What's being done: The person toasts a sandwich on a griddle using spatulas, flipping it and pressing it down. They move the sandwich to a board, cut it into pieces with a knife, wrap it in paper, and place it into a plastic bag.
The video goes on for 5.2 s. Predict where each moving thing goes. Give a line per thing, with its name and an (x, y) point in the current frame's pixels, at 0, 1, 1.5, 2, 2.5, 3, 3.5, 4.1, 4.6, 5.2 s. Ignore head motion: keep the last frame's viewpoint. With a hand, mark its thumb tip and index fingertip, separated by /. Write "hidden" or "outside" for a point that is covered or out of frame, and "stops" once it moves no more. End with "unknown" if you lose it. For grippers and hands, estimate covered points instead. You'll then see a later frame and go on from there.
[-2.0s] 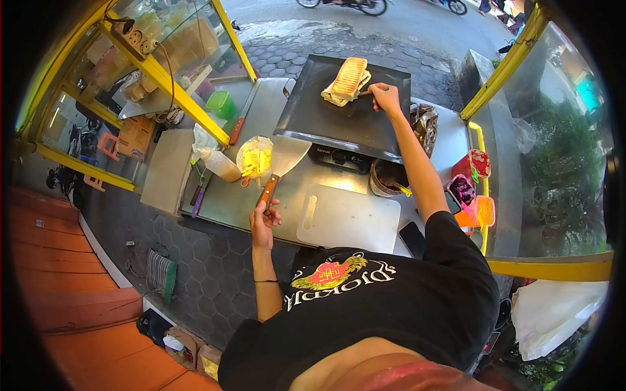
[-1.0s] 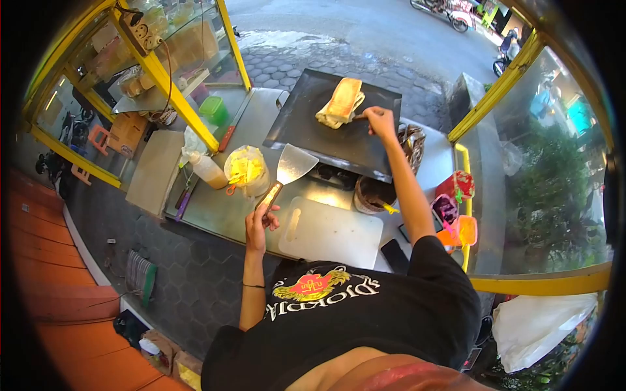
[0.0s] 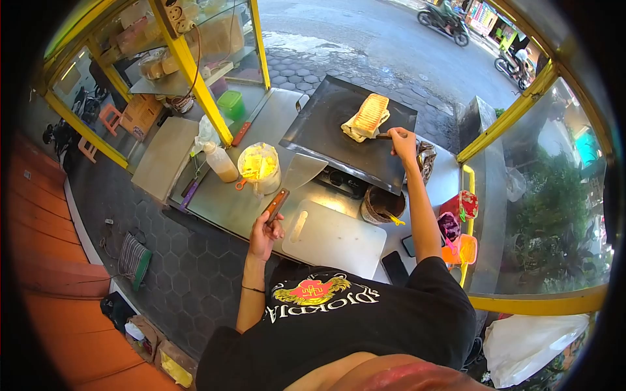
toasted sandwich: (367, 117) (368, 113) (369, 130) (370, 130) (361, 120) (365, 122) (369, 119) (369, 118) (376, 122) (389, 122)
metal spatula with reddish wooden handle: (290, 187) (293, 192) (295, 155) (340, 130) (335, 117) (333, 114) (344, 112) (342, 110) (368, 100) (356, 114)
metal spatula with dark handle: (381, 135) (381, 132) (387, 153) (393, 165) (370, 157) (385, 159) (382, 140) (378, 140) (383, 143) (399, 139)
left hand: (264, 209)/(280, 215) (273, 217)/(286, 224) (283, 175)/(294, 183) (332, 144)/(331, 153) (323, 131)/(320, 138) (318, 122)/(317, 130) (328, 123)/(321, 129) (328, 113)/(324, 121) (356, 99)/(353, 110) (337, 123)/(336, 135)
right hand: (391, 128)/(387, 131) (392, 124)/(389, 126) (404, 149)/(400, 149) (411, 163)/(407, 163) (366, 169)/(370, 164) (380, 170)/(383, 166) (379, 160)/(379, 154) (371, 168)/(370, 161) (380, 167)/(379, 160) (403, 155)/(400, 151)

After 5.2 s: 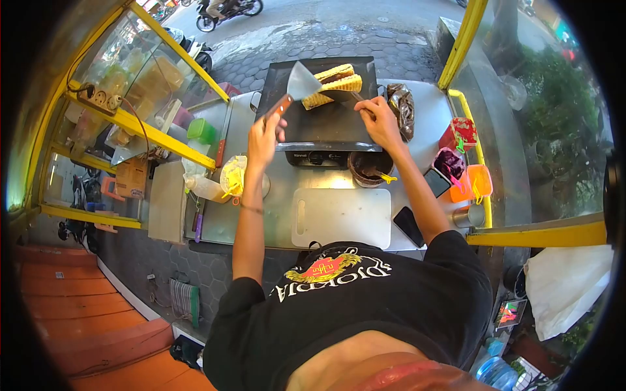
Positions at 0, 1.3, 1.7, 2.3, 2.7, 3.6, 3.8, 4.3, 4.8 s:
toasted sandwich: (333, 84) (323, 90) (347, 85) (347, 86) (315, 86) (308, 92) (308, 92) (281, 107) (317, 99)
metal spatula with reddish wooden handle: (292, 94) (317, 103) (333, 95) (355, 105) (326, 108) (301, 113) (302, 112) (282, 127) (311, 123)
metal spatula with dark handle: (351, 96) (350, 92) (368, 91) (377, 95) (348, 92) (334, 101) (333, 100) (313, 115) (347, 114)
left hand: (276, 112)/(284, 122) (327, 113)/(323, 122) (336, 106)/(337, 117) (369, 132)/(360, 133) (346, 127)/(336, 132) (309, 132)/(302, 139) (310, 130)/(303, 138) (297, 148)/(290, 156) (319, 149)/(312, 154)
right hand: (362, 110)/(358, 107) (349, 106)/(351, 100) (366, 108)/(366, 101) (377, 108)/(378, 102) (348, 104)/(348, 97) (331, 122)/(335, 114) (330, 119)/(333, 112) (314, 135)/(314, 126) (343, 138)/(345, 129)

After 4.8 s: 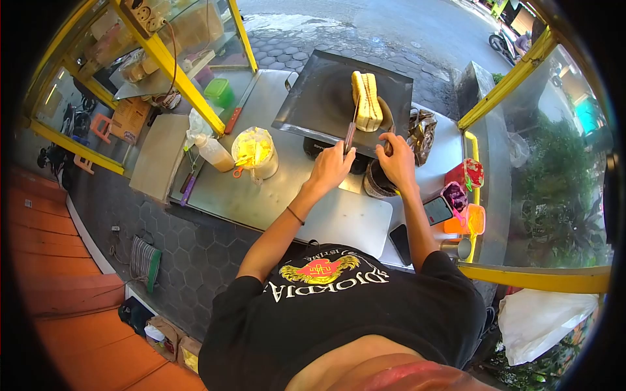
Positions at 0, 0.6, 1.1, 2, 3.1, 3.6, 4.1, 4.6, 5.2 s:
toasted sandwich: (367, 101) (357, 86) (336, 91) (356, 106) (380, 94) (360, 93) (358, 94) (361, 92) (357, 91)
metal spatula with reddish wooden handle: (353, 120) (343, 106) (328, 113) (341, 129) (365, 110) (346, 109) (332, 108) (348, 106) (344, 105)
metal spatula with dark handle: (389, 124) (375, 103) (359, 110) (375, 132) (396, 116) (382, 113) (392, 120) (386, 121) (380, 116)
left hand: (354, 147)/(342, 150) (345, 128)/(337, 135) (334, 138)/(327, 145) (341, 159)/(329, 164) (365, 134)/(350, 136) (343, 130)/(330, 135) (324, 121)/(322, 127) (347, 128)/(336, 132) (346, 129)/(335, 134)
right hand: (379, 145)/(382, 137) (363, 123)/(368, 116) (349, 137)/(355, 129) (362, 159)/(368, 151) (381, 139)/(388, 132) (371, 137)/(377, 129) (393, 138)/(396, 133) (381, 143)/(384, 133) (375, 139)/(376, 128)

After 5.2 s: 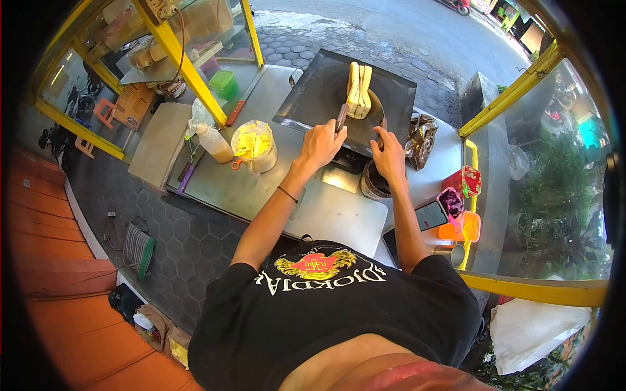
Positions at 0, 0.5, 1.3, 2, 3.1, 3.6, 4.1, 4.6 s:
toasted sandwich: (359, 90) (347, 96) (368, 91) (322, 94) (358, 105) (338, 88) (378, 94) (360, 98)
metal spatula with reddish wooden handle: (345, 104) (340, 113) (356, 106) (322, 116) (342, 130) (329, 110) (366, 115) (345, 117)
metal spatula with dark handle: (380, 116) (376, 122) (390, 115) (355, 115) (376, 135) (360, 110) (395, 122) (378, 126)
left hand: (346, 126)/(334, 132) (344, 139)/(330, 147) (357, 124)/(345, 130) (334, 141)/(319, 149) (339, 161)/(326, 162) (332, 135)/(321, 140) (364, 141)/(349, 141) (345, 142)/(331, 145)
right hand: (374, 139)/(376, 128) (374, 148)/(375, 136) (382, 138)/(385, 127) (352, 144)/(353, 130) (365, 163)/(370, 150) (349, 137)/(354, 123) (379, 145)/(386, 131) (363, 150)/(369, 136)

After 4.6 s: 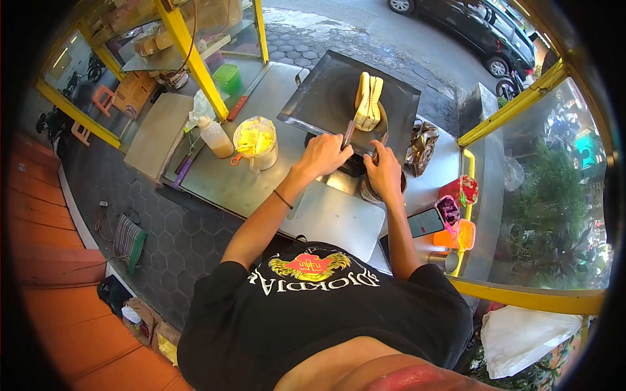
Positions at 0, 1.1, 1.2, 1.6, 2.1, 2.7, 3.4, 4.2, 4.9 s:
metal spatula with reddish wooden handle: (352, 120) (339, 105) (341, 108) (340, 113) (337, 115) (333, 116) (305, 111) (311, 101) (328, 98)
yellow plastic spoon: (246, 149) (246, 149) (246, 149) (245, 146) (259, 137) (331, 67) (318, 87) (250, 145) (250, 145)
left hand: (350, 145)/(336, 147) (333, 123)/(326, 128) (334, 128)/(324, 132) (340, 142)/(329, 140) (337, 140)/(326, 126) (330, 138)/(322, 125) (297, 129)/(304, 125) (308, 121)/(306, 113) (321, 113)/(321, 107)
right hand: (367, 154)/(374, 140) (387, 149)/(385, 145) (389, 148)/(396, 146) (241, 152)/(244, 139) (253, 126)/(259, 128) (351, 66)/(348, 68) (330, 95)/(331, 94) (324, 135)/(325, 120) (387, 146)/(391, 144)

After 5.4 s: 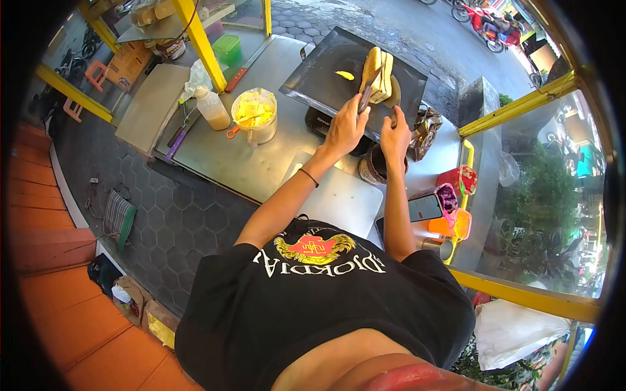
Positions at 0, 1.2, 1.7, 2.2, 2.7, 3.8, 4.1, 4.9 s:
toasted sandwich: (378, 74) (339, 71) (351, 75) (394, 84) (362, 67) (398, 80) (398, 78) (376, 70)
metal spatula with reddish wooden handle: (370, 85) (332, 85) (344, 93) (388, 95) (362, 74) (390, 85) (378, 87) (369, 79)
metal spatula with dark handle: (393, 102) (364, 91) (380, 93) (413, 107) (381, 90) (416, 96) (414, 99) (393, 83)
left hand: (367, 107)/(359, 93) (336, 104)/(325, 92) (346, 116)/(338, 104) (387, 111)/(381, 100) (364, 82)/(359, 74) (381, 98)/(381, 93) (361, 90)/(370, 93) (371, 96)/(363, 85)
right hand: (388, 115)/(396, 105) (364, 111)/(369, 96) (377, 118)/(382, 101) (410, 125)/(416, 113) (385, 98)/(386, 89) (409, 111)/(415, 99) (404, 117)/(412, 98) (388, 101)/(393, 91)

